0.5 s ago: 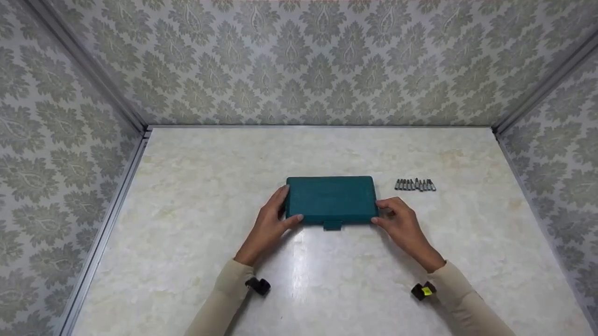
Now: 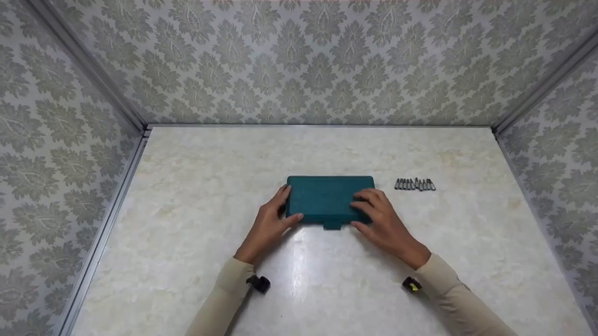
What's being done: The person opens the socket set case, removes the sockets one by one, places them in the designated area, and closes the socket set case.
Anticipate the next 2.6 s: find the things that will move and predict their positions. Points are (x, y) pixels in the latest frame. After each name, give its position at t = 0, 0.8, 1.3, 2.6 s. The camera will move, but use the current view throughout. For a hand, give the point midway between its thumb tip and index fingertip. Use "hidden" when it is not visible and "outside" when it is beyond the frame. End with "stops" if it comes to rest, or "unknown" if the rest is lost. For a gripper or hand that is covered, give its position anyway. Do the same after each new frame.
right hand: (345, 213) (327, 213) stops

